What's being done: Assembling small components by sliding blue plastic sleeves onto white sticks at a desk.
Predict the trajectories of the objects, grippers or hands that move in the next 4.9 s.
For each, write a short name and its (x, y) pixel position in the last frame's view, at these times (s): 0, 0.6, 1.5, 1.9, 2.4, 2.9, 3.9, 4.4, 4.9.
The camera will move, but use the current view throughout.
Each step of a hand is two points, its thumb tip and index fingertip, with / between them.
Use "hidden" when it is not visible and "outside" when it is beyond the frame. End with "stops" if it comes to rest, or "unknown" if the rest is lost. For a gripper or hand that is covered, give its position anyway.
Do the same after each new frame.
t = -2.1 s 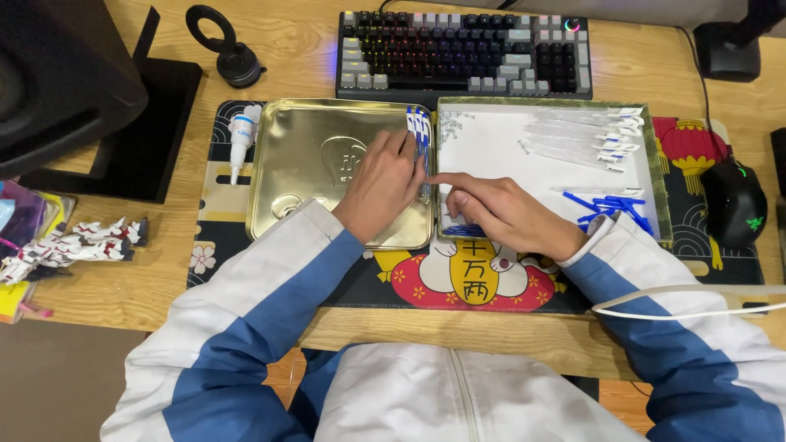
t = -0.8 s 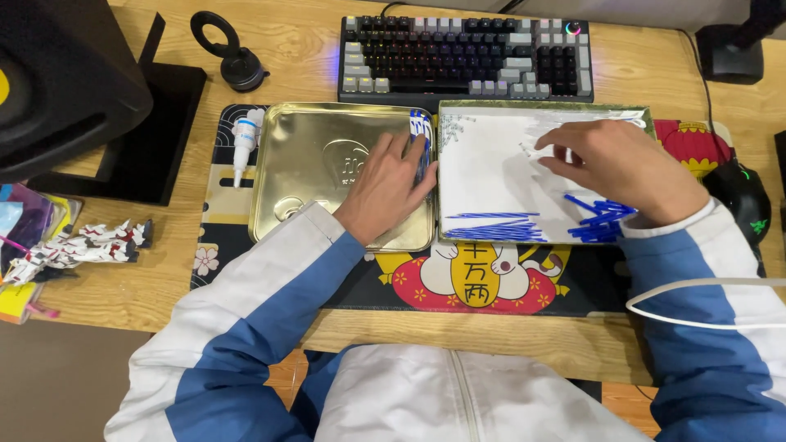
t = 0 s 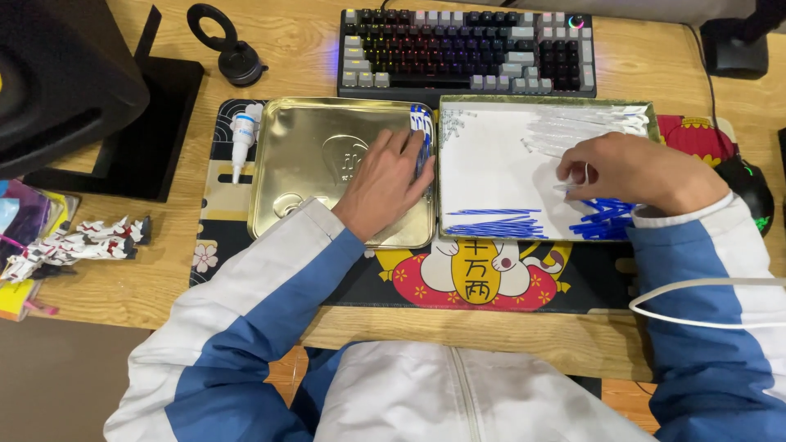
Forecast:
clear pen barrel with white clip: (567, 187) (590, 166) (489, 192) (480, 162) (477, 163) (474, 160) (474, 159) (475, 157) (471, 151)
left hand: (431, 160)/(422, 136) (426, 155)/(421, 132) (452, 192)/(461, 186) (435, 179)/(436, 170) (430, 180)/(432, 169) (429, 179)/(431, 167) (429, 174)/(432, 165) stops
right hand: (569, 198)/(565, 184) (572, 174)/(571, 173) (480, 200)/(478, 183) (528, 137)/(524, 131) (523, 169)/(522, 159) (502, 173)/(502, 170) (487, 187)/(474, 179) (481, 182)/(478, 169) (509, 148)/(506, 109)

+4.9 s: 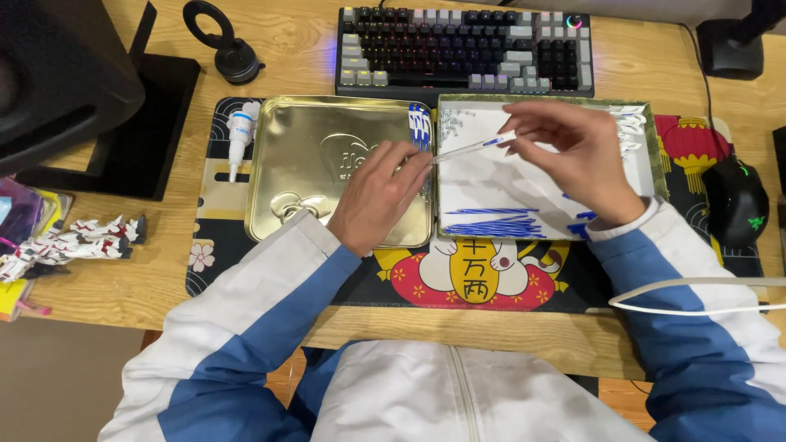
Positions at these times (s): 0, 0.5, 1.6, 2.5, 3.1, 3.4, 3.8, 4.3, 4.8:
clear pen barrel with white clip: (472, 149) (472, 146) (472, 147) (467, 140) (471, 143) (474, 148) (479, 161) stops
thin blue ink refill: hidden hidden hidden hidden (607, 133) (588, 127) (547, 153) (460, 165) (459, 167)
right hand: (508, 145)/(506, 107) (529, 129)/(532, 113) (498, 160)/(490, 166) (506, 208)/(484, 198) (552, 139)/(535, 139) (536, 138)/(517, 140) (514, 189)/(493, 145) (583, 226)/(584, 217) (575, 220)/(572, 210)

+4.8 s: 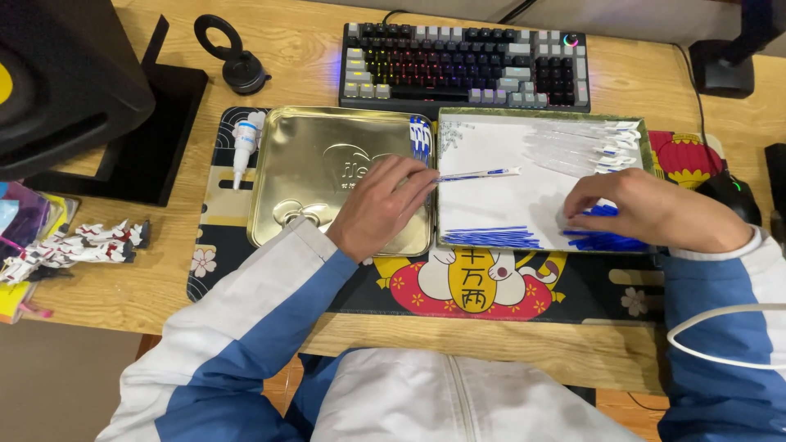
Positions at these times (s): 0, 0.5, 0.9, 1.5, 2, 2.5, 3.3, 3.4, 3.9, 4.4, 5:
clear pen barrel with white clip: (474, 176) (475, 179) (474, 176) (476, 183) (480, 190) (486, 195) (503, 197) (503, 197) (383, 140) (404, 165) (411, 167)
thin blue ink refill: (458, 178) (459, 180) (459, 178) (457, 181) (463, 190) (466, 194) (481, 196) (481, 197) (376, 149) (397, 173) hidden
blue plastic plunger sleeve: (592, 215) (541, 176) (549, 171) (539, 175) (536, 181) (539, 181) (543, 182) (543, 184) (388, 101) (410, 125) (409, 121)
left hand: (434, 189)/(434, 172) (430, 190)/(437, 180) (430, 189)/(435, 181) (429, 187)/(430, 181) (438, 199)/(440, 193) (440, 200)/(444, 192) (449, 208)/(452, 200) (448, 207)/(453, 200) (374, 171)/(377, 149) (398, 193)/(393, 185) (415, 186)/(406, 161)
right hand: (571, 231)/(568, 222) (511, 189)/(515, 175) (529, 171)/(528, 166) (517, 175)/(516, 175) (512, 185)/(507, 172) (528, 188)/(502, 183) (504, 198)/(494, 185) (502, 200)/(493, 186) (515, 180)/(491, 161) (526, 159)/(482, 177) (519, 162)/(483, 184)

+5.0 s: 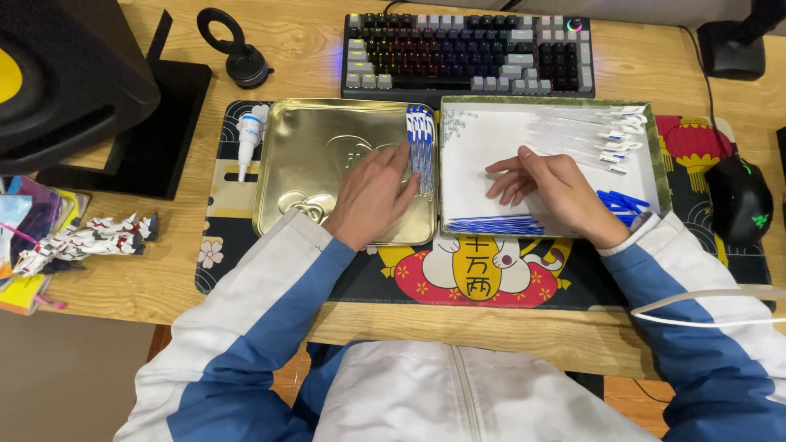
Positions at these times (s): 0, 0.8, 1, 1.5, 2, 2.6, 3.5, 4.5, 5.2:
clear pen barrel with white clip: (578, 161) (578, 161) (578, 161) (574, 163) (486, 169) (453, 134) (449, 133) (446, 135) (456, 138)
left hand: (418, 175)/(409, 152) (420, 164)/(413, 134) (419, 163)/(412, 134) (415, 159)/(410, 128) (430, 171)/(446, 141) (416, 162)/(424, 149) (413, 159)/(421, 143) (411, 162)/(416, 151) (409, 165)/(416, 154)
right hand: (522, 149)/(487, 173) (584, 142)/(584, 136) (581, 168)/(586, 153) (574, 170)/(581, 157) (485, 175)/(476, 166) (478, 144)/(471, 131) (470, 174)/(462, 166) (482, 144)/(478, 123) (494, 123)/(494, 108)

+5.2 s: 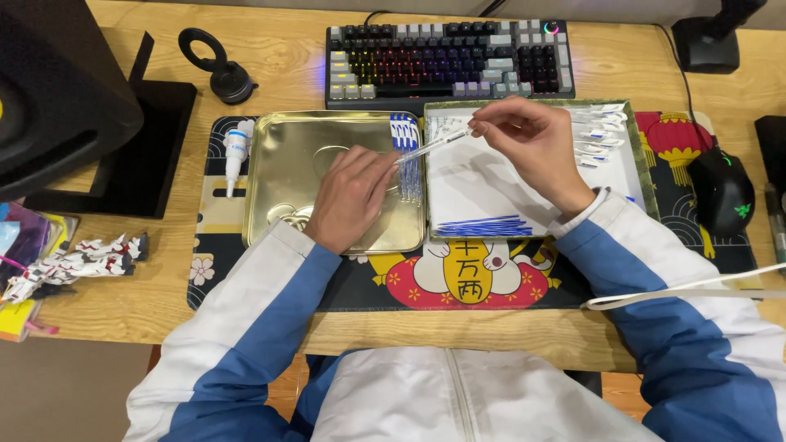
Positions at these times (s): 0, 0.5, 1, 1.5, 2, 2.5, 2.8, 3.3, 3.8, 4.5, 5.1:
thin blue ink refill: hidden hidden hidden hidden hidden hidden hidden (500, 221) (553, 105) (516, 125) (426, 164)
left hand: (394, 172)/(400, 161) (399, 172)/(405, 161) (394, 168)/(401, 157) (397, 171)/(404, 160) (395, 170)/(403, 161) (398, 173)/(404, 163) (398, 172)/(406, 161) (394, 169)/(400, 159) (399, 173)/(406, 160) (401, 177)/(408, 166) (408, 184)/(409, 166)
right hand: (475, 127)/(473, 112) (474, 126)/(474, 113) (486, 116)/(484, 102) (476, 127)/(474, 115) (473, 135)/(471, 123) (463, 213)/(455, 199) (456, 231)/(459, 224) (469, 215)/(452, 206) (501, 126)/(490, 122) (482, 148)/(472, 141) (555, 221)/(548, 208)

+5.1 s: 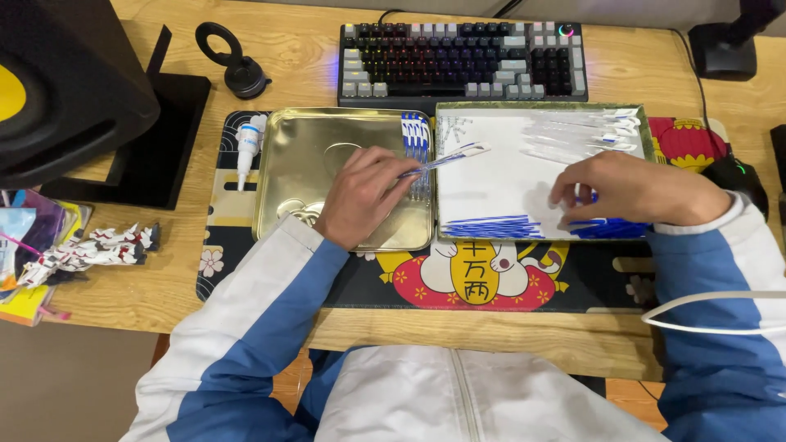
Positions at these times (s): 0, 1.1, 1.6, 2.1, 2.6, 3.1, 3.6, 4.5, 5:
clear pen barrel with white clip: (447, 160) (452, 162) (453, 166) (455, 169) (455, 177) (463, 181) (461, 184) (463, 194) (473, 199)
thin blue ink refill: (436, 163) (440, 164) (441, 169) (441, 172) (441, 178) (448, 184) (448, 187) (452, 196) (459, 201)
blue plastic plunger sleeve: hidden (533, 191) (519, 160) (520, 158) (513, 170) (521, 167) (515, 178) (499, 191) (525, 202)
left hand: (417, 183)/(418, 165) (417, 180)/(420, 166) (413, 180)/(423, 169) (413, 183)/(423, 171) (414, 186)/(423, 177) (422, 196)/(435, 182) (422, 194)/(435, 183) (428, 201)/(442, 188) (432, 207)/(443, 194)
right hand: (563, 224)/(556, 211) (536, 199)/(522, 193) (509, 164)/(495, 154) (510, 161)/(501, 152) (497, 179)/(485, 167) (505, 169)/(486, 166) (493, 185)/(470, 174) (497, 200)/(473, 189) (491, 208)/(474, 191)

